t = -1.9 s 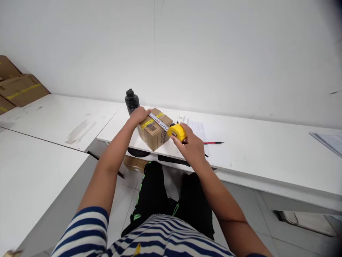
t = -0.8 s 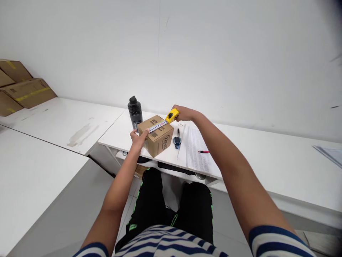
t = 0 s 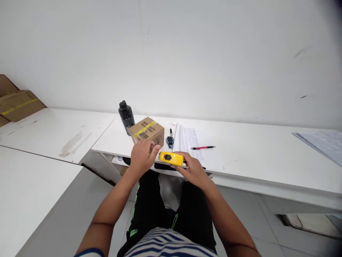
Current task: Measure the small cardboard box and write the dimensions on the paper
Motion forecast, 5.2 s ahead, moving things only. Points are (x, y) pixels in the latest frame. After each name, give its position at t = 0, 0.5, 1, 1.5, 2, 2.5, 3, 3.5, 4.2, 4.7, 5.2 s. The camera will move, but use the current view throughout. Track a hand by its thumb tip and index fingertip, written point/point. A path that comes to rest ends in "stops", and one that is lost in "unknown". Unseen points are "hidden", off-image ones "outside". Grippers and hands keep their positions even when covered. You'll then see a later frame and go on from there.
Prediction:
small cardboard box with yellow tape: (148, 136) (140, 141) (140, 145) (141, 148) (143, 148) (145, 148) (145, 148) (146, 146) (148, 144) (147, 144) (150, 141)
yellow tape measure: (172, 158) (182, 150) (136, 126) (129, 130) (130, 131) (134, 131) (145, 132) (159, 135) (174, 139) (169, 138) (174, 134)
left hand: (159, 146)/(156, 147) (136, 155)/(125, 138) (129, 148)/(124, 139) (129, 141)/(128, 138) (129, 141)/(126, 137) (131, 141)/(129, 134) (133, 139)/(132, 133) (134, 138)/(133, 133) (135, 137)/(133, 132) (134, 137)/(133, 131) (133, 136)/(131, 128)
right hand: (174, 166)/(173, 154) (177, 154)/(177, 150) (133, 132)/(135, 118) (127, 135)/(123, 125) (130, 136)/(125, 127) (134, 135)/(130, 126) (144, 138)/(142, 127) (158, 141)/(156, 131) (174, 145)/(172, 135) (169, 144)/(167, 133) (173, 139)/(172, 127)

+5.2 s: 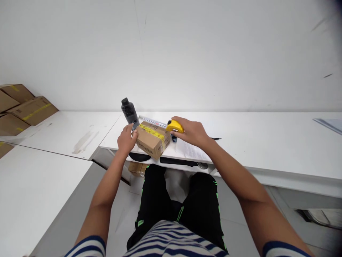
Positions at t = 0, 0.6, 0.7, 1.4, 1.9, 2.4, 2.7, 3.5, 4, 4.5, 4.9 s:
yellow tape measure: (175, 127) (204, 179) (193, 179) (196, 166) (196, 167) (197, 167) (198, 167) (198, 167) (198, 167) (200, 167) (171, 163)
red pen: (215, 138) (215, 138) (215, 138) (228, 143) (225, 144) (226, 144) (225, 144) (226, 144) (228, 145) (228, 144) (199, 140)
left hand: (136, 131)/(133, 124) (203, 189)/(197, 168) (199, 179)/(198, 169) (198, 171)/(199, 160) (199, 172)/(200, 161) (201, 172)/(200, 161) (201, 171)/(200, 160) (201, 171)/(200, 159) (201, 171)/(200, 159) (207, 174)/(203, 160) (177, 179)/(173, 147)
right hand: (173, 131)/(172, 120) (214, 180)/(199, 175) (207, 181)/(192, 172) (214, 136)/(211, 144) (209, 141)/(217, 149) (211, 141)/(216, 149) (210, 142)/(216, 150) (212, 142)/(221, 149) (213, 142)/(221, 149) (215, 138)/(211, 142) (193, 151)/(177, 140)

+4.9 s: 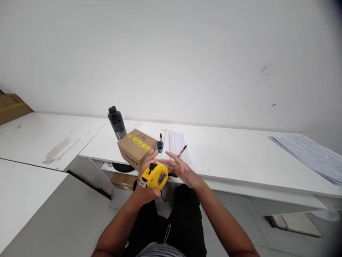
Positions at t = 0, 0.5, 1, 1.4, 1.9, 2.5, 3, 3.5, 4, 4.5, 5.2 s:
small cardboard box with yellow tape: (137, 148) (137, 148) (137, 151) (137, 152) (136, 152) (136, 152) (136, 152) (136, 152) (136, 152) (136, 148) (130, 152)
yellow tape measure: (155, 176) (143, 172) (171, 162) (155, 152) (160, 138) (151, 130) (153, 131) (154, 131) (150, 130) (166, 176) (125, 129)
left hand: (160, 194)/(158, 160) (131, 169)/(128, 176) (128, 132)/(124, 137) (131, 134)/(126, 141) (125, 127)/(123, 134) (125, 149)/(116, 150) (126, 148)/(121, 154) (125, 148)/(122, 157) (121, 148)/(120, 158) (141, 158)/(136, 144) (122, 144)/(107, 138)
right hand: (177, 164)/(163, 152) (145, 179)/(143, 169) (169, 168)/(177, 155) (154, 157)/(155, 144) (160, 146)/(163, 131) (155, 131)/(153, 123) (156, 134)/(156, 124) (157, 134)/(157, 124) (154, 132)/(154, 120) (171, 178)/(168, 174) (119, 134)/(128, 127)

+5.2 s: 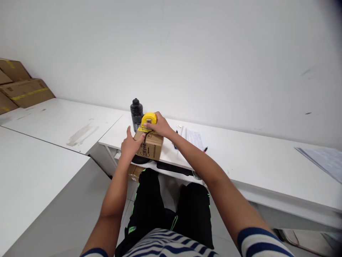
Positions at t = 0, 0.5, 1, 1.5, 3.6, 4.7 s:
small cardboard box with yellow tape: (150, 143) (151, 145) (153, 146) (152, 143) hidden (158, 137)
yellow tape measure: (149, 120) (140, 124) (147, 126) (166, 130) hidden (170, 131)
red pen: (205, 150) (205, 150) (205, 150) (205, 150) (215, 146) (230, 160)
left hand: (144, 135)/(129, 127) (143, 135)/(132, 128) (144, 135)/(139, 129) (145, 135)/(143, 128) unknown
right hand: (145, 124)/(152, 119) (137, 128)/(143, 121) (143, 130)/(150, 124) (161, 135)/(169, 128) (212, 149)/(210, 149) (214, 155)/(220, 163)

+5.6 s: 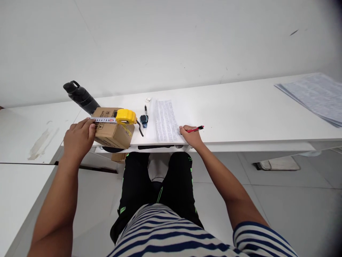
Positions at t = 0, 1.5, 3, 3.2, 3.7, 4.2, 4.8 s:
small cardboard box with yellow tape: (113, 128) (112, 130) (106, 136) (105, 136) (113, 138) (117, 136) (115, 139)
yellow tape measure: (126, 116) (127, 117) (123, 122) (123, 122) (110, 123) (115, 112) (101, 112)
red pen: (193, 130) (197, 130) (153, 131) stops
left hand: (94, 126)/(95, 119) (92, 126)/(93, 120) (88, 131)/(93, 124) (88, 131)/(93, 124) (98, 133)/(96, 125) (103, 134)/(105, 125) (121, 145)/(117, 135)
right hand: (180, 128)/(186, 135) (183, 125)/(183, 131) (118, 130)/(125, 116) (119, 130)/(126, 115) (105, 130)/(110, 115) (107, 117)/(119, 108) (95, 117)/(99, 99)

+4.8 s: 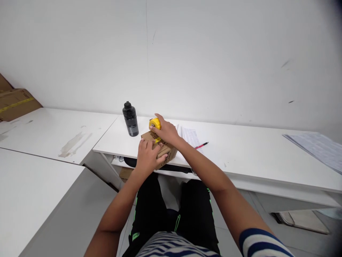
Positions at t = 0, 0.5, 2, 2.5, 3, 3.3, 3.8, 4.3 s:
small cardboard box with yellow tape: (160, 148) (154, 146) (163, 146) (161, 145) (163, 143) (163, 143) (160, 143) (158, 141)
yellow tape measure: (155, 124) (164, 136) (186, 149) (180, 144) (176, 143) (173, 142) (172, 138) (171, 131)
red pen: (201, 146) (201, 146) (201, 146) (201, 146) (214, 151) (219, 153) (220, 140) (235, 151)
left hand: (166, 154)/(161, 145) (168, 153)/(163, 147) (154, 134)/(155, 130) (154, 133)/(155, 129) (153, 132)/(154, 127) (152, 131)/(154, 127) (150, 135)/(149, 129) (146, 133)/(145, 128)
right hand: (151, 127)/(154, 115) (163, 142)/(161, 128) (183, 154)/(183, 139) (210, 140)/(208, 133) (216, 149)/(211, 147) (220, 152)/(213, 151) (212, 145)/(208, 145) (212, 149)/(212, 158)

